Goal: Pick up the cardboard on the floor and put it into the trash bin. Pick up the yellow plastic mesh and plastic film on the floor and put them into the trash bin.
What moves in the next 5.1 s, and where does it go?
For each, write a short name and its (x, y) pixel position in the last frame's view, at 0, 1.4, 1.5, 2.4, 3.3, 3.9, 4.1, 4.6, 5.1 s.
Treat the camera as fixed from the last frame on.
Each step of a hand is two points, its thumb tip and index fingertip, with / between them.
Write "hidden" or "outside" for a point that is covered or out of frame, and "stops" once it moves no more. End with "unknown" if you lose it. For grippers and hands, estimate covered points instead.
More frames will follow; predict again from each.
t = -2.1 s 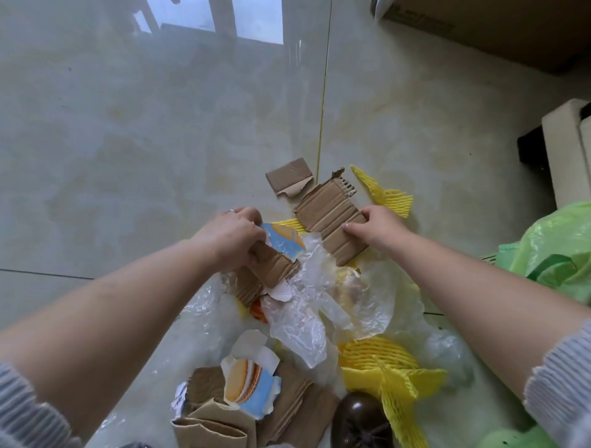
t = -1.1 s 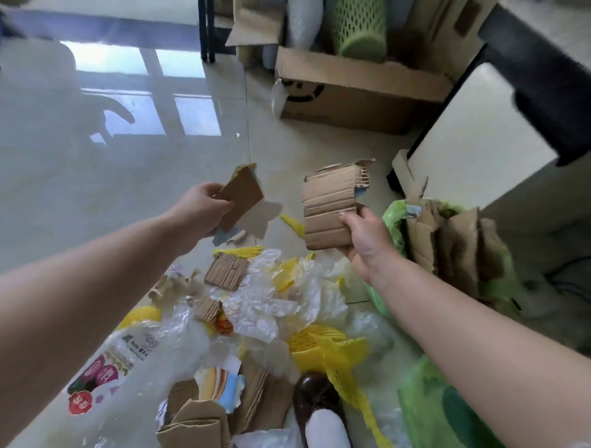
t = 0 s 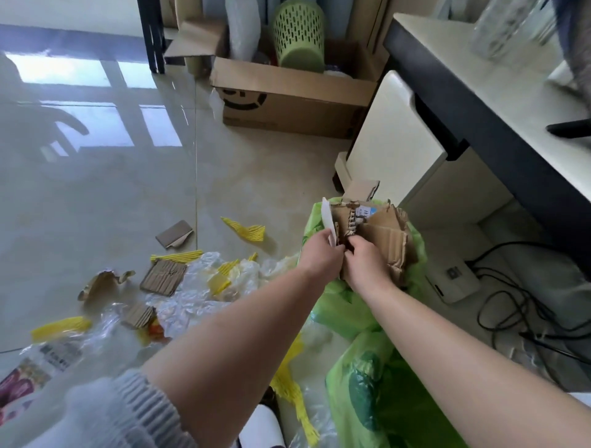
ridged brown cardboard piece: (369, 231) (363, 246) stops
brown cardboard with blue-white carton scrap: (329, 222) (332, 253) stops
large yellow foam mesh: (288, 379) (288, 379) (288, 379) (289, 375) (263, 368) (261, 383) (262, 376) outside (467, 407)
crumpled translucent plastic film: (216, 447) (216, 447) (216, 447) outside (226, 311) (225, 325) (226, 311) (315, 295) (382, 330)
left hand: (343, 249)/(344, 240) outside/(213, 439) outside/(220, 445) outside (216, 326)/(229, 313) (217, 344)/(222, 330) (208, 330)/(214, 319) (287, 362)/(302, 332) (436, 427)/(452, 410)
right hand: (347, 250)/(336, 254) outside/(283, 413) outside/(279, 418) (298, 433)/(286, 414) (274, 387)/(277, 334) (276, 390)/(278, 374) (276, 389)/(282, 374) outside (470, 426)/(473, 412)

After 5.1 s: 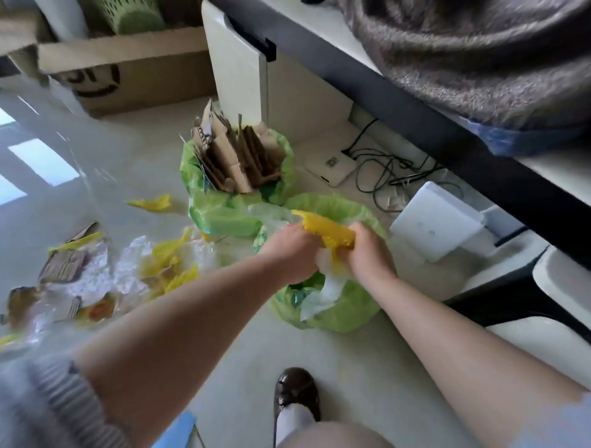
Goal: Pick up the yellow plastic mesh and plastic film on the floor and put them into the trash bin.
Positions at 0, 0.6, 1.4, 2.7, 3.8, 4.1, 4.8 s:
large yellow foam mesh: (328, 231) (310, 259) hidden hidden (306, 258) stops
crumpled translucent plastic film: (275, 220) (298, 267) hidden hidden hidden hidden hidden
clear plastic bag with purple label: (36, 341) (36, 341) (36, 341) (45, 403) outside (1, 233) (315, 267)
crumpled white plastic film: (115, 272) (115, 272) (115, 272) (100, 278) (95, 228) (170, 191) (358, 208)
left hand: (311, 253)/(325, 241) (306, 297)/(301, 288) (17, 316)/(44, 274) (57, 387)/(77, 343) outside outside (337, 250)/(339, 188)
right hand: (339, 245)/(341, 236) (328, 291)/(326, 261) (143, 319)/(146, 263) (121, 294)/(93, 290) (86, 225)/(54, 206) (161, 191)/(139, 164) (348, 253)/(353, 225)

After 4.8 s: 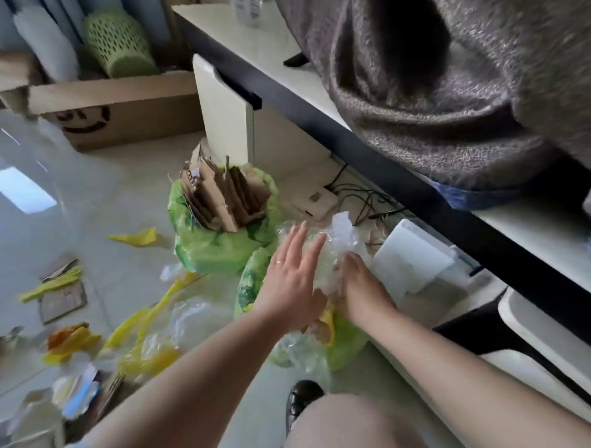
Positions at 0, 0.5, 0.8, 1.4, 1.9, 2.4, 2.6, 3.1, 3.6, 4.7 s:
clear plastic bag with purple label: (300, 305) (301, 335) (302, 339) (285, 332) hidden hidden hidden hidden hidden hidden
crumpled white plastic film: (340, 245) (325, 263) (322, 275) (330, 255) stops
long yellow foam mesh strip: (148, 314) (148, 314) (148, 314) (148, 314) (148, 314) (148, 314) (148, 314) (140, 310) (151, 306) outside
yellow foam mesh with clear film: (155, 356) (155, 356) (155, 356) (155, 356) (155, 356) (155, 356) (155, 356) (156, 356) (154, 274) (98, 262)
tapered yellow foam mesh scrap: (136, 238) (136, 238) (136, 238) (136, 238) (136, 238) (136, 238) (136, 238) (136, 238) (136, 238) (115, 242)
left hand: (321, 288)/(321, 229) (308, 316)/(306, 278) (301, 329)/(303, 287) (239, 304)/(249, 263) (5, 380)/(12, 354) (128, 364)/(142, 316) (139, 368)/(154, 316) (144, 352)/(139, 320) (130, 332)/(164, 302) outside
right hand: (331, 290)/(336, 262) (323, 321)/(313, 278) (318, 328)/(313, 297) (299, 310)/(286, 288) (154, 347)/(145, 313) (165, 362)/(167, 316) (170, 361)/(169, 327) (174, 351)/(171, 343) (172, 279)/(176, 274) (104, 272)/(114, 257)

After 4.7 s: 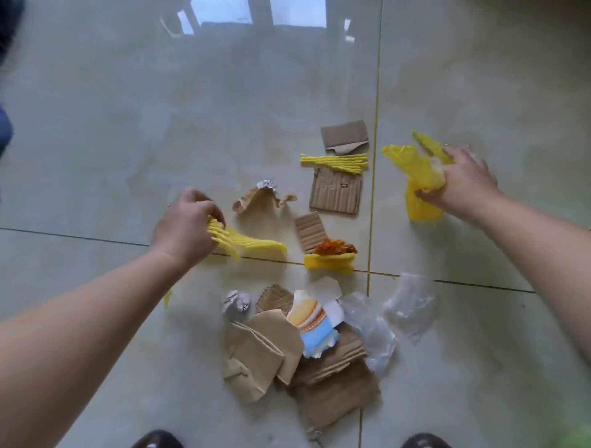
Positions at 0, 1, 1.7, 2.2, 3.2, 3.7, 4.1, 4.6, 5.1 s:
long yellow foam mesh strip: (235, 240) (263, 232) (235, 307) (222, 289) hidden outside outside hidden hidden
yellow foam mesh with clear film: (417, 176) (428, 215) (362, 359) (419, 349) hidden outside outside outside hidden
short yellow foam mesh sleeve: hidden (302, 212) (263, 278) (257, 274) hidden outside outside outside hidden
small clear plastic film scraps: (383, 319) (383, 319) (372, 326) (387, 354) hidden hidden hidden hidden hidden
left hand: (218, 228)/(221, 223) (261, 241)/(270, 225) (242, 316)/(231, 293) (222, 298)/(218, 282) unknown
right hand: (408, 192)/(422, 172) (426, 229)/(437, 213) (378, 368)/(376, 346) (415, 360)/(426, 330) unknown

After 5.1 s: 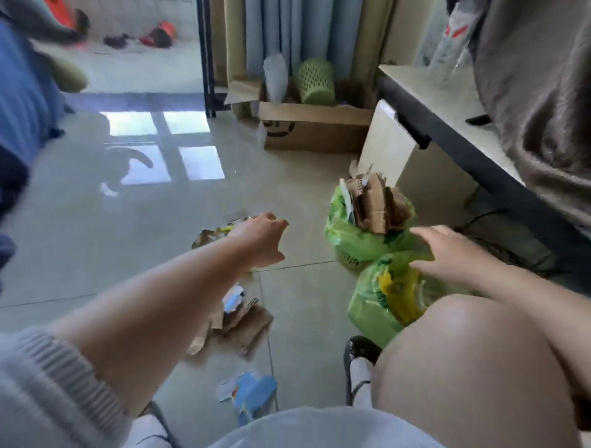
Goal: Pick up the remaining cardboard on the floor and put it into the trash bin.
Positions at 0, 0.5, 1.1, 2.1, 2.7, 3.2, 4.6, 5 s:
burger-print carton with cardboard scrap: (233, 298) (233, 298) (233, 298) (227, 302) (178, 264) (142, 266) (119, 341) (155, 317)
torn flat brown cardboard pieces: (248, 323) (248, 323) (248, 323) (248, 323) (235, 312) (241, 288) (248, 312) (246, 416)
folded tan paper: (203, 333) (203, 333) (203, 333) (203, 333) (203, 333) (203, 333) (166, 334) (185, 319)
blue and white carton scraps: (249, 392) (249, 392) (249, 392) (249, 392) (249, 392) (249, 392) (249, 392) (237, 385)
left hand: (282, 253)/(285, 221) (185, 301)/(175, 274) (212, 296)/(209, 284) (223, 291)/(219, 283) (171, 255)/(167, 253) (131, 259)/(131, 255) (123, 351)/(121, 341) (164, 329)/(163, 322)
right hand: (406, 263)/(409, 228) (267, 275)/(264, 243) (242, 297)/(245, 282) (231, 290)/(232, 288) (235, 306)/(242, 281) (242, 280)/(249, 278) (251, 305)/(253, 304) (240, 401)/(242, 394)

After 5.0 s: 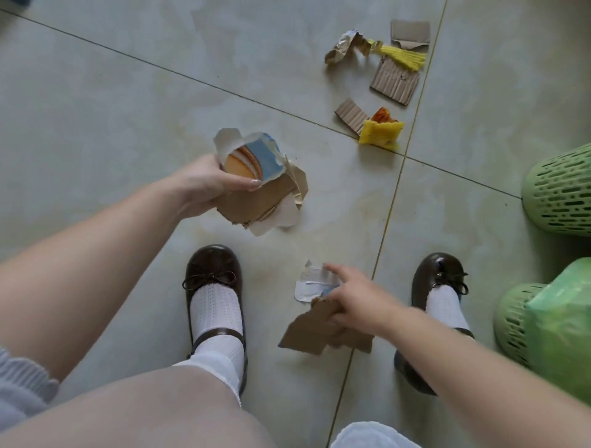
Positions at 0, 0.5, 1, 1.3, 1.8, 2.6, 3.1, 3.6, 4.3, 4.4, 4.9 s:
burger-print carton with cardboard scrap: (252, 162) (266, 170) outside hidden outside outside outside outside outside outside hidden
torn flat brown cardboard pieces: (323, 331) (315, 324) outside outside outside outside outside outside outside outside hidden
folded tan paper: (291, 185) (290, 187) outside hidden hidden hidden hidden hidden hidden hidden hidden
blue and white carton scraps: (319, 286) (318, 343) hidden hidden hidden hidden hidden hidden hidden hidden hidden
left hand: (264, 192)/(261, 176) (272, 183)/(265, 157) (486, 40)/(465, 10) unknown
right hand: (327, 321)/(328, 311) (319, 304)/(317, 288) outside outside outside outside outside outside outside outside (449, 73)/(444, 67)

